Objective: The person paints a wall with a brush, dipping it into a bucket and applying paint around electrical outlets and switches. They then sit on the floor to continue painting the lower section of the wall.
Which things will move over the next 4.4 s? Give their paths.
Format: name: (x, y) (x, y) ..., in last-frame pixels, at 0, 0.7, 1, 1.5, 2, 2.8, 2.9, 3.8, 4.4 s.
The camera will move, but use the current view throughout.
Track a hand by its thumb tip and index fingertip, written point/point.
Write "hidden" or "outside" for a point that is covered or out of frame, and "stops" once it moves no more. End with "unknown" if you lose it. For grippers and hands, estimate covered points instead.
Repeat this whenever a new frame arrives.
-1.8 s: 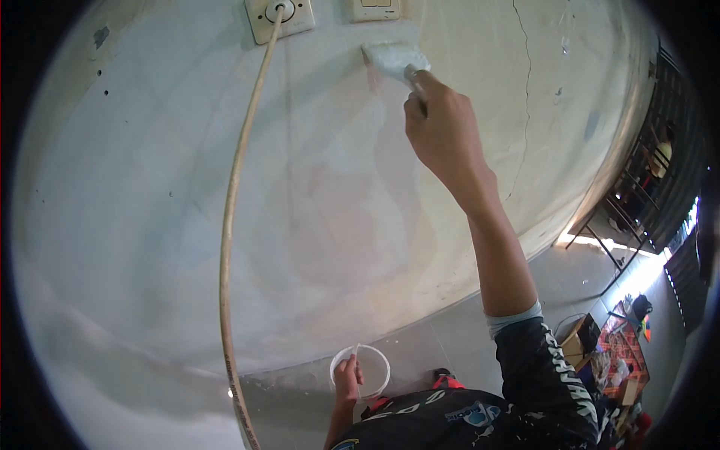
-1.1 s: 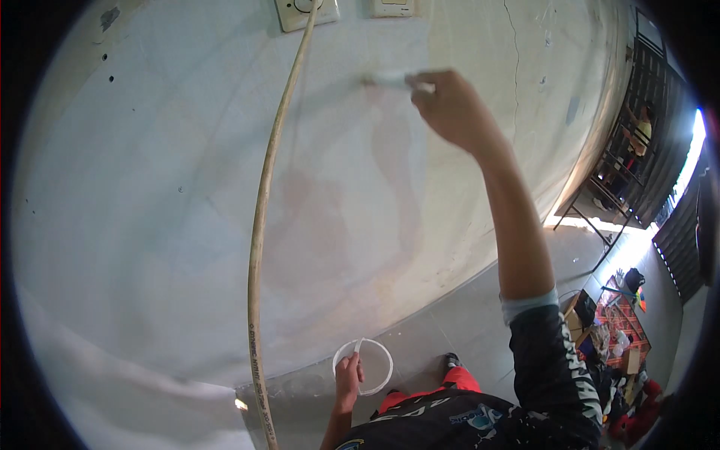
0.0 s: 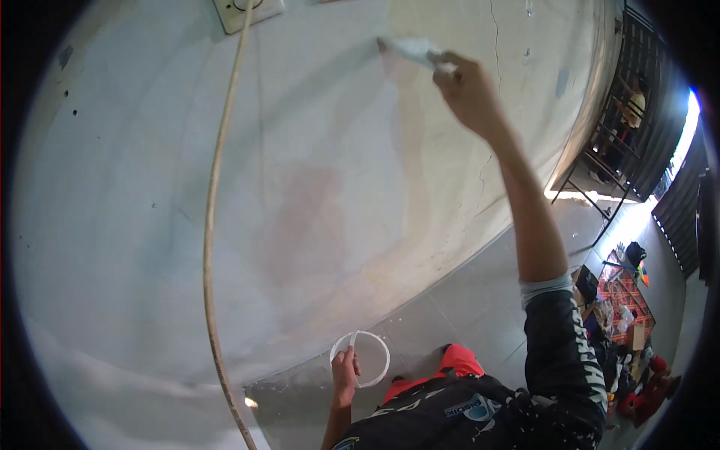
white paintbrush: (419, 52) (415, 35) (408, 18) (420, 102) (412, 72) (393, 15) (395, 38) outside outside
small white paint bucket: (361, 360) (384, 350) (388, 345) (390, 347) (387, 348) (382, 348) (385, 349) (382, 352) (384, 341)
left hand: (348, 344)/(356, 354) (360, 337)/(371, 344) (367, 334)/(378, 342) (376, 329)/(383, 336) unknown
right hand: (438, 75)/(436, 58) (436, 42)/(430, 34) (425, 44)/(423, 32) (437, 104)/(434, 100) unknown

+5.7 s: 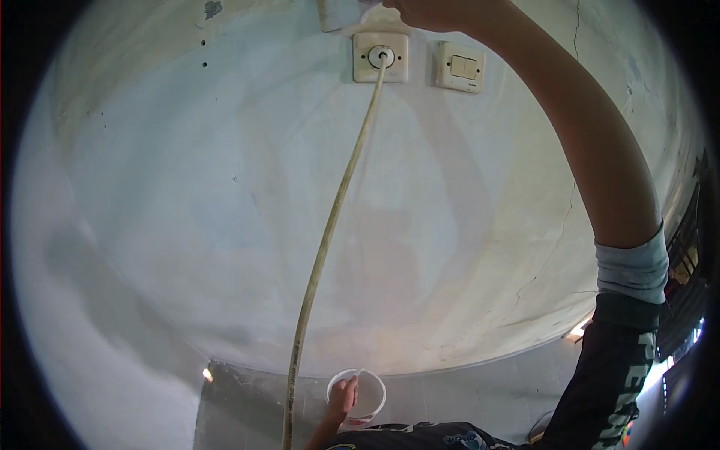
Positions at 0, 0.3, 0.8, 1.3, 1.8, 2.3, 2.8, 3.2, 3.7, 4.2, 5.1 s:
white paintbrush: (343, 12) (362, 21) (419, 21) (359, 4) (448, 10) (347, 18) (323, 19) (361, 23) (482, 19) (507, 32) (544, 56)
small white paint bucket: (358, 395) (354, 395) (353, 394) (357, 397) (347, 395) (344, 396) (340, 398) (339, 396) (349, 400) (350, 403) (352, 408)
left hand: (355, 374)/(358, 387) (354, 372)/(356, 385) (352, 371)/(354, 385) (357, 374)/(359, 386) (348, 373)/(349, 386) (341, 372)/(344, 384) (340, 375)/(343, 386) (338, 376)/(340, 386) (347, 378)/(350, 388) unknown
right hand: (406, 2)/outside (433, 17)/(396, 11) (483, 29)/(450, 21) outside outside outside (377, 1)/(358, 3) (420, 0)/(401, 2) (524, 9)/(505, 3) unknown

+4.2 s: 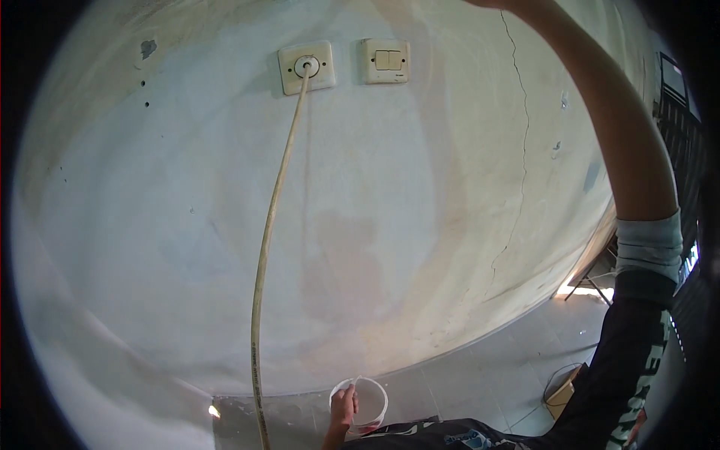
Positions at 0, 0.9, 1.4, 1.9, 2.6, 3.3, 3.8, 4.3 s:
white paintbrush: (423, 16) (465, 31) (455, 144) (434, 365) (374, 401) hidden hidden (395, 398)
small white paint bucket: (353, 407) (356, 411) (358, 405) (362, 398) (371, 391) stops

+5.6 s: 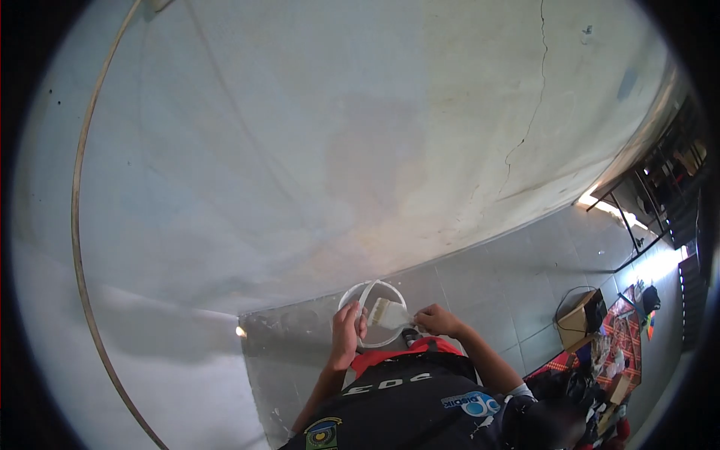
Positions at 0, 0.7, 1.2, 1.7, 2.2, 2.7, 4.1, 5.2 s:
white paintbrush: (394, 316) (413, 302) (479, 194) hidden hidden hidden (464, 74) (446, 146)
small white paint bucket: (372, 314) (370, 315) (369, 321) (361, 326) (363, 327) stops
right hand: (417, 315)/(414, 323) (435, 308)/(429, 317) (491, 220)/(483, 223) outside unknown

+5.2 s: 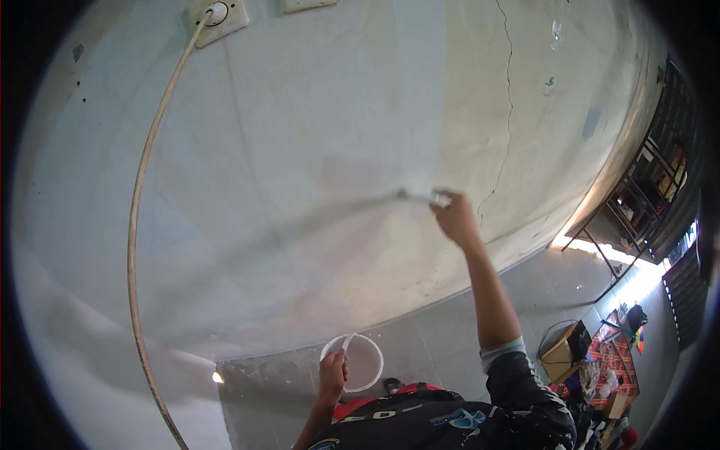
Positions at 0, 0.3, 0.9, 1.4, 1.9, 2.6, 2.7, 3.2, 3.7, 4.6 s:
white paintbrush: (423, 198) (446, 53) (425, 253) (458, 65) (433, 257) (442, 126) (430, 195) (412, 215) (396, 218) (399, 172)
right hand: (435, 204)/(437, 191) (452, 90)/(454, 75) (433, 258)/(435, 250) (465, 97)/(469, 85) (441, 257)/(443, 248) (444, 155)/(451, 138) (429, 216)/(434, 198) (421, 220)/(424, 209) (398, 237)/(400, 221) (404, 199)/(410, 185)

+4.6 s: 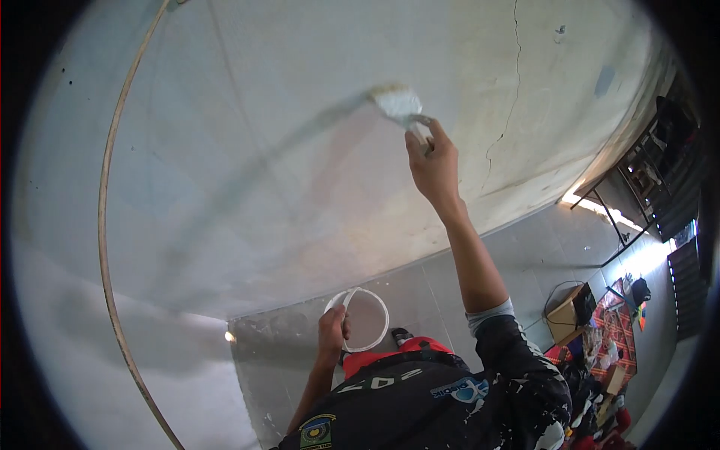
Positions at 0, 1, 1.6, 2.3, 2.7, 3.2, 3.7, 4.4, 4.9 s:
white paintbrush: (403, 110) (419, 178) (441, 96) (471, 21) outside outside (425, 137) (337, 340) hidden
small white paint bucket: (358, 319) (348, 316) (367, 305) (360, 321) (357, 321) (357, 332) (337, 348) (322, 341) (333, 339)
left hand: (338, 304)/(348, 314) (330, 301)/(338, 311) (347, 290)/(356, 301) (345, 298)/(353, 309) (344, 302)/(351, 313) (348, 312)/(353, 324) (327, 332)/(333, 341) (308, 325)/(323, 335) (319, 321)/(334, 334)
right hand: (410, 139)/(416, 124) (429, 184)/(436, 169) (447, 127)/(453, 112) (483, 68)/(489, 51) outside outside (434, 156)/(437, 139) (356, 342)/(348, 336) (359, 343)/(359, 338)

